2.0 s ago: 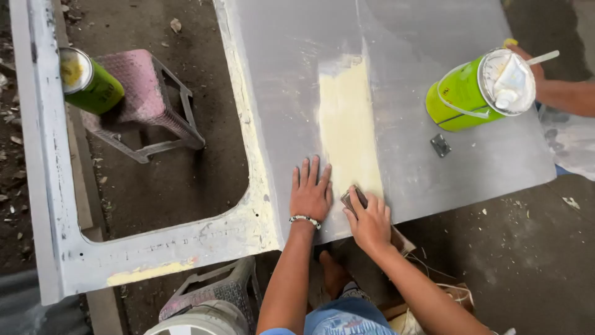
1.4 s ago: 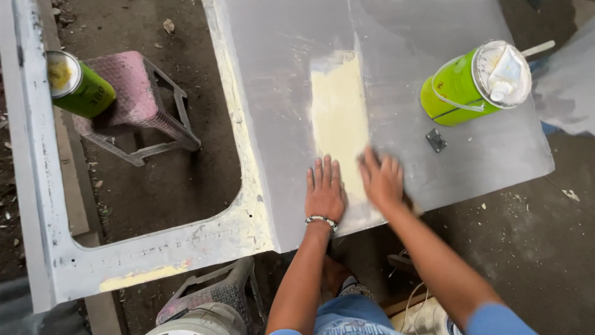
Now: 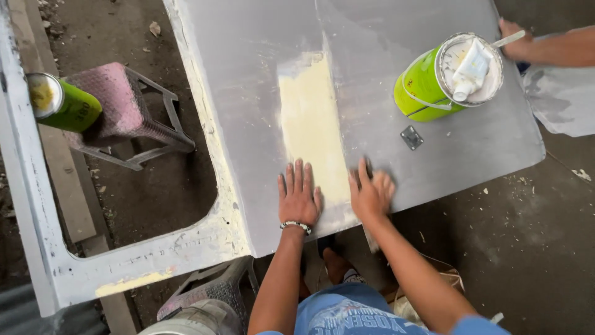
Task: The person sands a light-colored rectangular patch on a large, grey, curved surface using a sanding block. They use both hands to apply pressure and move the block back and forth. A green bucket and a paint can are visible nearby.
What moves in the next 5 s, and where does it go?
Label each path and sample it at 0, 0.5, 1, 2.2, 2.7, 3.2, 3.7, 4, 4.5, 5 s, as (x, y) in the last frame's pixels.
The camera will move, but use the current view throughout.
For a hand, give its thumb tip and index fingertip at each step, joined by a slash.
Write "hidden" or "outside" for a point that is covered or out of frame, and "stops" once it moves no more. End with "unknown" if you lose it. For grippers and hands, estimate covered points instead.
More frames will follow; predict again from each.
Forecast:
brown wooden sanding block: (371, 205) (364, 180) (356, 158) (363, 167) (363, 155) (365, 181) (350, 145) (346, 110) (344, 93) (343, 106)
dusty reddish sandpaper sheet: (372, 207) (365, 183) (357, 161) (364, 170) (363, 158) (365, 184) (351, 147) (347, 111) (344, 95) (344, 108)
left hand: (316, 189)/(305, 164) (317, 189)/(306, 163) (318, 190)/(308, 166) (331, 173)/(327, 143) (329, 172)/(328, 143) (329, 174)/(327, 145) (330, 176)/(319, 147) (329, 177)/(319, 148) (324, 176)/(313, 146) (321, 174)/(309, 145)
right hand: (350, 178)/(363, 159) (344, 153)/(357, 135) (336, 137)/(347, 116) (342, 151)/(345, 132) (345, 140)/(351, 118) (344, 162)/(353, 138) (324, 132)/(330, 109) (323, 91)/(331, 67) (320, 75)/(327, 51) (316, 90)/(320, 67)

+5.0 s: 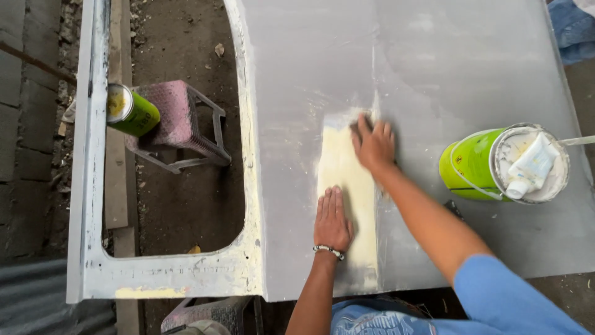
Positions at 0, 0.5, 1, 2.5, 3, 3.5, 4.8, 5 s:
brown wooden sanding block: (377, 154) (379, 208) (363, 233) (356, 232) (359, 246) (360, 257) (369, 239) (372, 237)
dusty reddish sandpaper sheet: (377, 156) (380, 210) (365, 235) (357, 234) (360, 248) (362, 260) (372, 241) (373, 239)
left hand: (344, 220)/(337, 189) (329, 219)/(320, 194) (324, 218)/(319, 195) (318, 213)/(314, 189) (319, 214)/(313, 191) (316, 213)/(313, 189) (318, 214)/(314, 188) (321, 214)/(315, 188)
right hand: (352, 135)/(359, 114) (352, 197)/(356, 173) (338, 216)/(343, 194) (330, 219)/(332, 197) (332, 232)/(334, 211) (334, 241)/(337, 219) (342, 221)/(346, 200) (345, 222)/(347, 201)

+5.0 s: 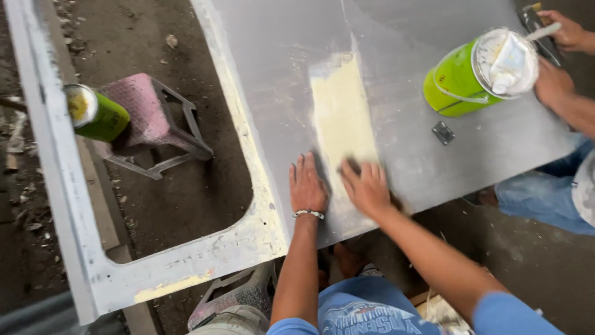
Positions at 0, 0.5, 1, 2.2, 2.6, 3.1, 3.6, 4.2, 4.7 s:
brown wooden sanding block: (374, 190) (376, 176) (387, 163) (385, 207) (375, 205) (374, 211) (371, 212) (370, 169) (363, 159)
dusty reddish sandpaper sheet: (376, 192) (378, 178) (388, 165) (386, 209) (377, 207) (376, 214) (372, 215) (372, 171) (365, 161)
left hand: (319, 180)/(308, 154) (334, 184)/(327, 159) (340, 187)/(332, 159) (343, 188)/(331, 156) (337, 182)/(331, 155) (335, 183)/(327, 157) (329, 183)/(324, 160) (329, 185)/(325, 162) (321, 183)/(318, 157)
right hand: (345, 182)/(343, 160) (348, 162)/(349, 142) (360, 148)/(364, 127) (356, 189)/(358, 168) (347, 191)/(352, 168) (346, 200)/(348, 176) (343, 193)/(344, 170) (343, 156)/(344, 136) (333, 149)/(334, 127)

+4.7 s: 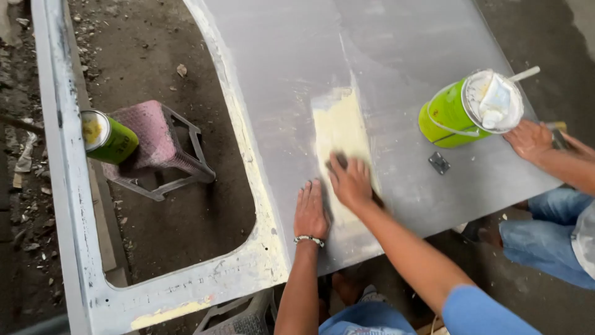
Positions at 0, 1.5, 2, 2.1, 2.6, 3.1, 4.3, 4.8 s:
brown wooden sanding block: (358, 184) (358, 173) (320, 217) (316, 219) (284, 186) (290, 194) (278, 187) (278, 187)
dusty reddish sandpaper sheet: (360, 186) (361, 173) (321, 223) (318, 223) (287, 186) (294, 187) (285, 176) (285, 176)
left hand: (318, 207)/(316, 181) (321, 214)/(315, 187) (331, 218)/(304, 194) (333, 227)/(303, 197) (318, 199)/(318, 171) (340, 214)/(330, 189) (380, 201)/(377, 176) (363, 145)/(360, 120)
right hand: (330, 174)/(331, 153) (332, 162)/(330, 144) (339, 206)/(341, 195) (343, 226)/(342, 211) (341, 239)/(335, 214) (337, 104)/(339, 79) (386, 221)/(387, 203) (374, 223)/(374, 202)

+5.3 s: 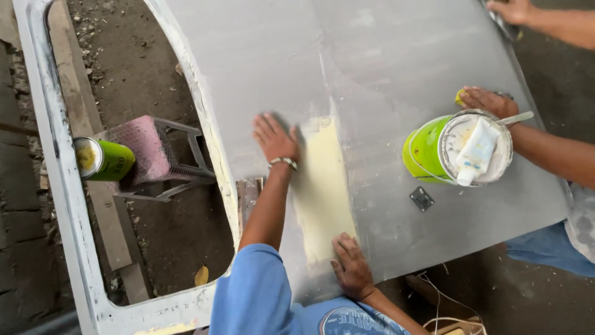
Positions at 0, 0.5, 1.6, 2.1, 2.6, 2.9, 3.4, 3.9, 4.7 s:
brown wooden sanding block: (251, 207) (251, 207) (251, 207) (255, 214) (283, 222) (283, 224) (289, 223) (280, 224) (275, 226)
dusty reddish sandpaper sheet: (250, 207) (250, 207) (250, 207) (251, 221) (279, 230) (277, 233) (280, 233) (269, 232) (228, 180)
left hand: (293, 125)/(264, 114) (286, 117)/(265, 100) (314, 151)/(299, 124) (267, 212)/(230, 194) (267, 212)/(274, 200) (252, 210)/(272, 205) (280, 222)/(283, 209) (253, 216)/(262, 204) (243, 232)/(252, 226)
right hand: (332, 260)/(334, 241) (327, 230)/(327, 209) (327, 231)/(325, 212) (325, 233)/(324, 214) (292, 242)/(293, 219) (288, 251)/(291, 233) (295, 237)/(298, 234) (291, 245)/(288, 227) (251, 175)/(254, 170)

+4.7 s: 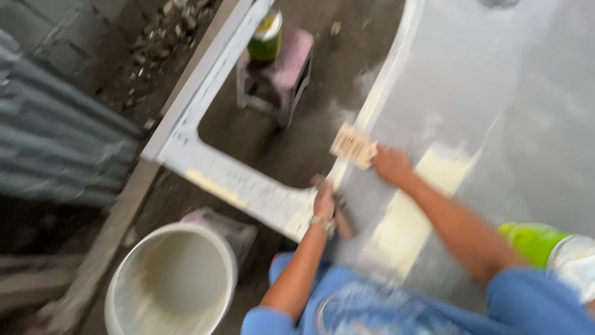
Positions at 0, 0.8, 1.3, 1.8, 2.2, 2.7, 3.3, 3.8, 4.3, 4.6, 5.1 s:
brown wooden sanding block: (335, 207) (341, 225) (337, 199) (328, 165) (344, 218) (342, 209) (343, 222) (347, 233) (339, 221) (352, 221) (339, 190)
dusty reddish sandpaper sheet: (354, 146) (362, 161) (360, 172) (373, 172) (363, 147) (546, 34) (375, 56) (360, 157) (550, 31) (364, 156) (355, 166)
left hand: (326, 189)/(328, 191) (336, 183)/(329, 173) (346, 192)/(340, 172) (330, 181)/(328, 159) (351, 201)/(344, 198) (350, 198)/(345, 195) (347, 202)/(346, 198) (351, 199)/(339, 184) (344, 204)/(342, 199) (349, 206)/(344, 195) (350, 189)/(343, 173)
right hand: (374, 158)/(374, 156) (369, 158)/(364, 154) (377, 189)/(378, 173) (377, 172)/(374, 161) (379, 149)/(379, 148) (396, 137)/(387, 133) (419, 86)/(409, 72) (369, 158)/(365, 153) (491, 64)/(490, 44) (377, 186)/(373, 181) (376, 184)/(373, 167)

